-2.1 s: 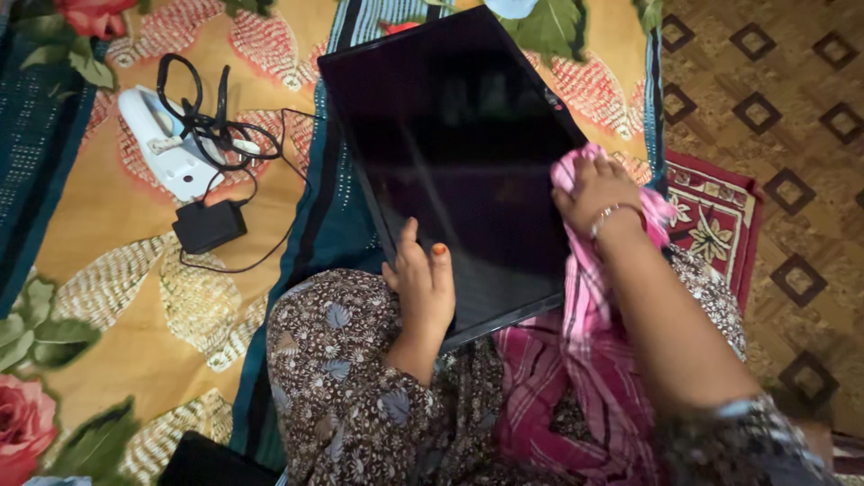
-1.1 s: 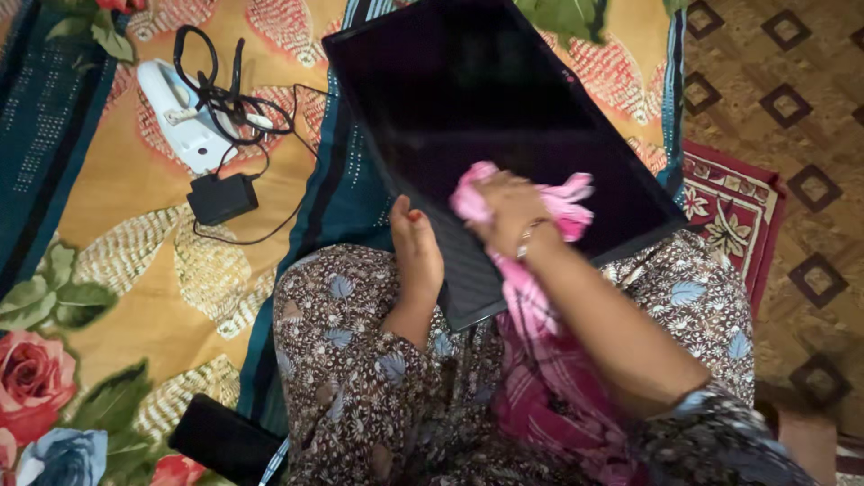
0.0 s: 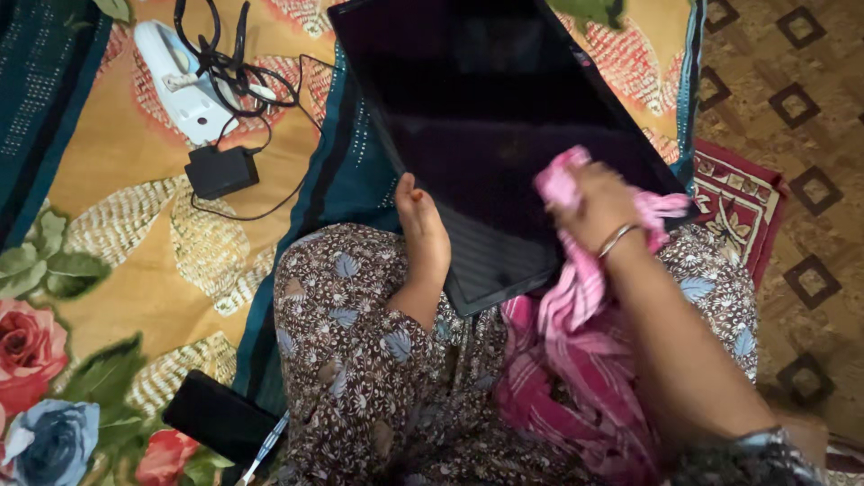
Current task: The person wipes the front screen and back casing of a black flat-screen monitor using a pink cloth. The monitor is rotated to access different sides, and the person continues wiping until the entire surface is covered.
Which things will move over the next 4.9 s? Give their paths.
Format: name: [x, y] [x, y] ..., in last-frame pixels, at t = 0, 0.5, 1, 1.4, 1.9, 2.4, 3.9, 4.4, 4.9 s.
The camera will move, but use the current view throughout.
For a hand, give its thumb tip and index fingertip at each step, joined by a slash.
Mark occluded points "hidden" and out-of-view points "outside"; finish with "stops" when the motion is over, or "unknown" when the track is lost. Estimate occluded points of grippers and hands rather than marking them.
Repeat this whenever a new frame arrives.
black flat-screen monitor: [495, 124] [496, 126] [499, 127] [506, 131] [509, 135] [512, 136] [504, 126] [503, 130] [497, 122]
pink plaid cloth: [574, 297] [522, 295] [575, 284] [518, 291] [587, 263] [543, 279] [569, 271] [563, 337] [549, 305]
left hand: [418, 191]/[405, 176] [425, 192]/[409, 177] [423, 185]/[407, 173] [418, 169]/[402, 161] [417, 156]/[397, 160] [415, 148]/[393, 156] [414, 151]/[390, 151] [417, 155]/[390, 152] [405, 155]/[388, 153]
right hand: [553, 208]/[570, 170] [463, 210]/[469, 170] [544, 185]/[559, 143] [457, 207]/[461, 164] [557, 155]/[581, 114] [491, 191]/[493, 146] [531, 166]/[533, 132] [522, 266]/[514, 224] [520, 220]/[525, 178]

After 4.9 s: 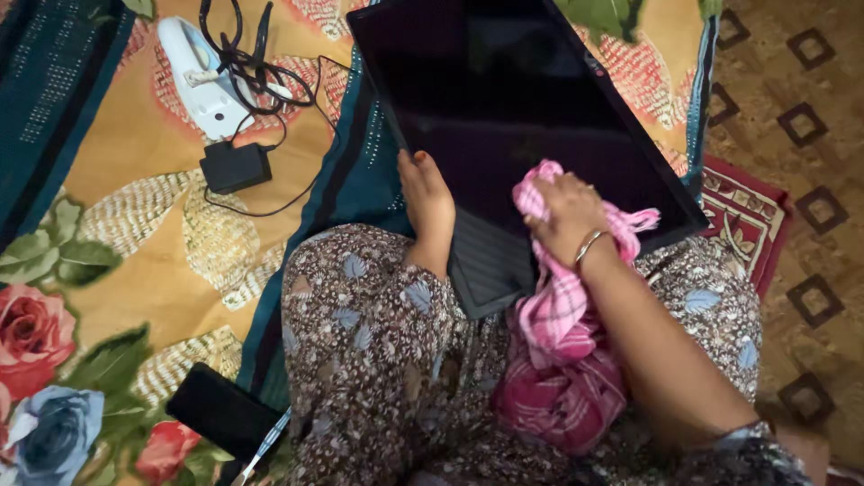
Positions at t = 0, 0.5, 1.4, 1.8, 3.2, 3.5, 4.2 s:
black flat-screen monitor: [510, 126] [513, 109] [516, 123] [498, 126] [506, 125] [522, 120] [533, 120]
pink plaid cloth: [556, 308] [538, 257] [569, 316] [542, 352] [529, 315] [553, 307] [533, 310]
left hand: [420, 154]/[401, 153] [433, 154]/[406, 148] [412, 151]/[418, 165] [424, 175]/[428, 176] [368, 144]/[382, 151] [411, 162]/[422, 170] [409, 186]/[431, 187]
right hand: [530, 222]/[536, 181] [489, 129]/[495, 94] [458, 303]/[456, 230] [527, 302]/[502, 241] [493, 225]/[483, 185] [566, 220]/[556, 179] [489, 228]/[481, 183]

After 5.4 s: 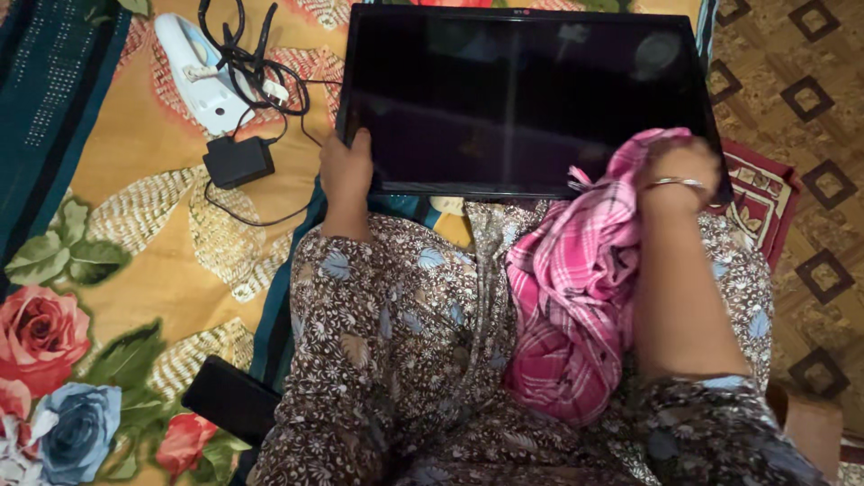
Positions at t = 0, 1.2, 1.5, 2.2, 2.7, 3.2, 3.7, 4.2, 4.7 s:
pink plaid cloth: [583, 270] [553, 284] [582, 276] [568, 281] [591, 266] [542, 274] [583, 242] [533, 266] [556, 269]
left hand: [364, 129]/[342, 137] [329, 113]/[336, 118] [333, 113]/[342, 121] [338, 111]/[343, 120] [336, 111]/[340, 120] [330, 107]/[336, 114] [325, 116]/[340, 124] stops
right hand: [649, 149]/[678, 141] [549, 199]/[555, 165] [463, 212]/[446, 165] [588, 170]/[606, 153] [409, 198]/[396, 156] [522, 175]/[522, 156] [394, 158]/[385, 132] [503, 150]/[517, 118] [568, 162]/[563, 139]

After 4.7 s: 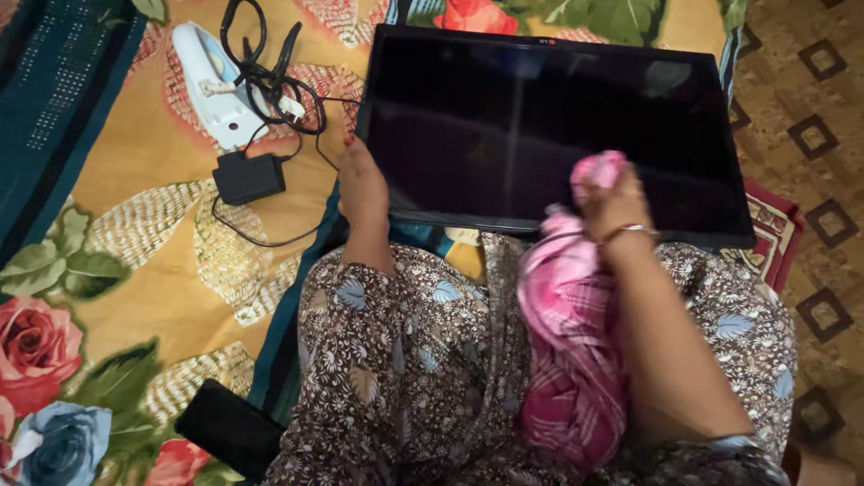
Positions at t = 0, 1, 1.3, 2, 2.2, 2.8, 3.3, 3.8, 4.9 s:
black flat-screen monitor: [548, 132] [555, 135] [552, 139] [598, 161] [603, 158] [614, 158] [626, 162] [582, 178] [563, 178]
pink plaid cloth: [570, 304] [600, 303] [594, 306] [595, 336] [606, 332] [607, 329] [611, 337] [623, 330] [575, 381]
left hand: [352, 139]/[358, 143] [348, 143]/[353, 171] [359, 155]/[360, 184] [484, 271]/[478, 270] [450, 211]/[399, 194] [427, 101]/[383, 82] [441, 85]/[422, 96] [407, 126]/[374, 144] [404, 186]/[377, 197]
right hand: [587, 197]/[583, 173] [472, 251]/[465, 202] [491, 253]/[480, 209] [515, 307]/[500, 266] [493, 317]/[491, 265] [468, 315]/[480, 284] [475, 330]/[479, 295] [527, 356]/[524, 310] [573, 376]/[563, 344]

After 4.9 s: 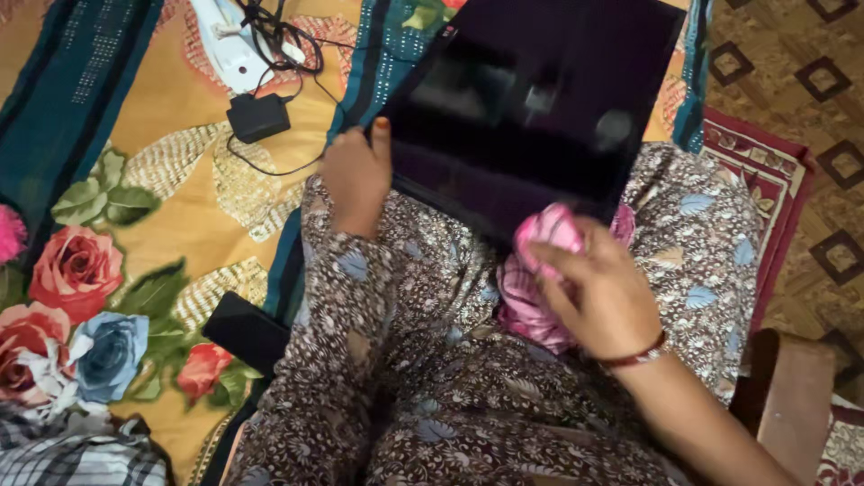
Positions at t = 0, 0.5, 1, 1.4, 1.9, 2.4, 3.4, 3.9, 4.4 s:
pink plaid cloth: [537, 283] [504, 284] [546, 270] [527, 245] [520, 256] [500, 244] [493, 246] [520, 236] [553, 252]
left hand: [382, 121]/[362, 138] [396, 136]/[371, 144] [379, 113]/[368, 116] [376, 105]/[376, 108] [383, 109]/[381, 106] [385, 109]/[378, 105] [365, 106]/[372, 106] stops
right hand: [536, 281]/[524, 248] [439, 216]/[413, 169] [555, 215]/[548, 186] [490, 149]/[503, 114] [482, 200]/[470, 172] [435, 153]/[434, 131] [423, 182]/[402, 161] [467, 146]/[459, 123] [538, 167]/[533, 144]

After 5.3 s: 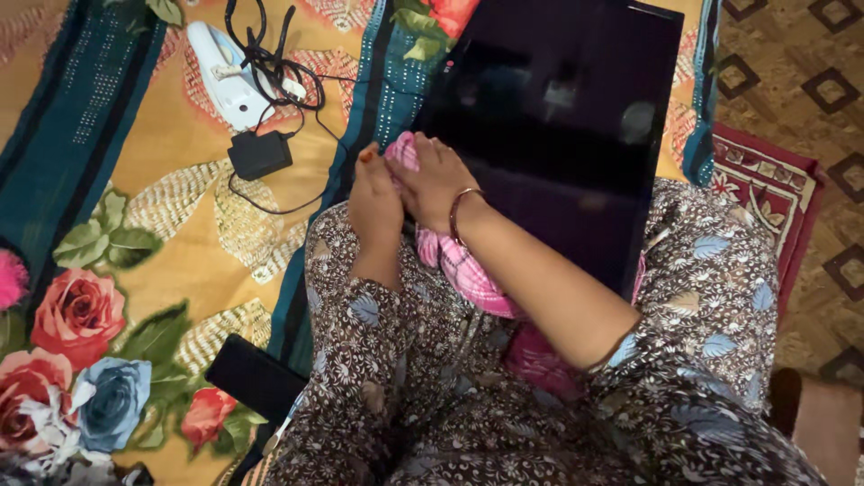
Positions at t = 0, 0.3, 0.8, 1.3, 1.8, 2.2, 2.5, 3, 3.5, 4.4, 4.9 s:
black flat-screen monitor: [543, 132] [543, 135] [537, 137] [550, 131] [541, 108] [543, 108] [553, 125] [541, 108] [529, 70] [553, 124] [559, 159]
pink plaid cloth: [483, 281] [504, 285] [568, 275] [507, 297] [522, 241] [512, 245] [498, 301] [533, 236] [536, 198] [510, 261] [497, 302]
left hand: [369, 153]/[374, 145] [405, 162]/[386, 144] [410, 159]/[394, 150] [409, 172]/[393, 151] [411, 159]/[398, 147] [409, 156]/[396, 144] [405, 164]/[387, 148] [406, 158]/[384, 141] [403, 144]/[383, 132] [415, 158]/[390, 147] [423, 167]/[397, 150]
right hand: [399, 188]/[386, 156] [443, 201]/[434, 185] [561, 166]/[566, 138] [431, 204]/[420, 180] [464, 97]/[463, 76] [457, 116]/[453, 90] [430, 194]/[418, 172] [525, 72]/[532, 55] [502, 26]/[504, 5] [452, 146]/[444, 128] [438, 218]/[426, 204]

